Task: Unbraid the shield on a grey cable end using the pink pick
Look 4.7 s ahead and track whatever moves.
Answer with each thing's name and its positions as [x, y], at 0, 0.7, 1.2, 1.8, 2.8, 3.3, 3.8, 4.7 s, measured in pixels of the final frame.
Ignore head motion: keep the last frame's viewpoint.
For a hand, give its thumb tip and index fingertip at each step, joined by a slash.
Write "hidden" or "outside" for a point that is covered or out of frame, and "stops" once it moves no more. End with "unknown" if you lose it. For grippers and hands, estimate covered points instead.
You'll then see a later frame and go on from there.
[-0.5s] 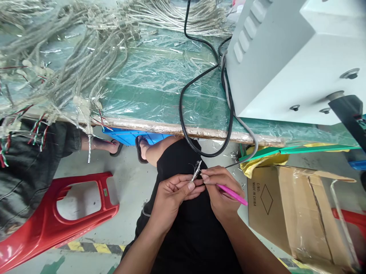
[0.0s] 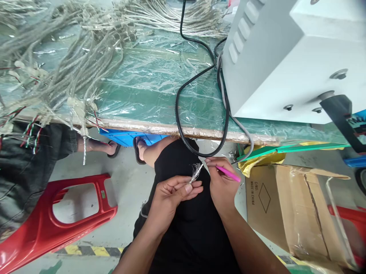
pink pick: [223, 170] [225, 196] [222, 191] [209, 162] [220, 185] [221, 191] [213, 200] [215, 196]
grey cable with braided shield: [193, 179] [192, 178] [192, 180] [196, 189] [194, 185] [189, 181] [183, 179] [190, 183]
left hand: [193, 183]/[195, 179] [193, 183]/[196, 179] [196, 184]/[198, 180] [199, 192]/[199, 183] [193, 192]/[198, 179] [187, 186]/[191, 177] [181, 179]/[180, 176] [187, 183]/[184, 187]
right hand: [209, 164]/[207, 168] [201, 183]/[201, 191] [200, 181]/[199, 188] [198, 168]/[195, 168] [200, 179]/[200, 159] [196, 180]/[192, 185] [194, 183]/[189, 190] [194, 187]/[197, 176]

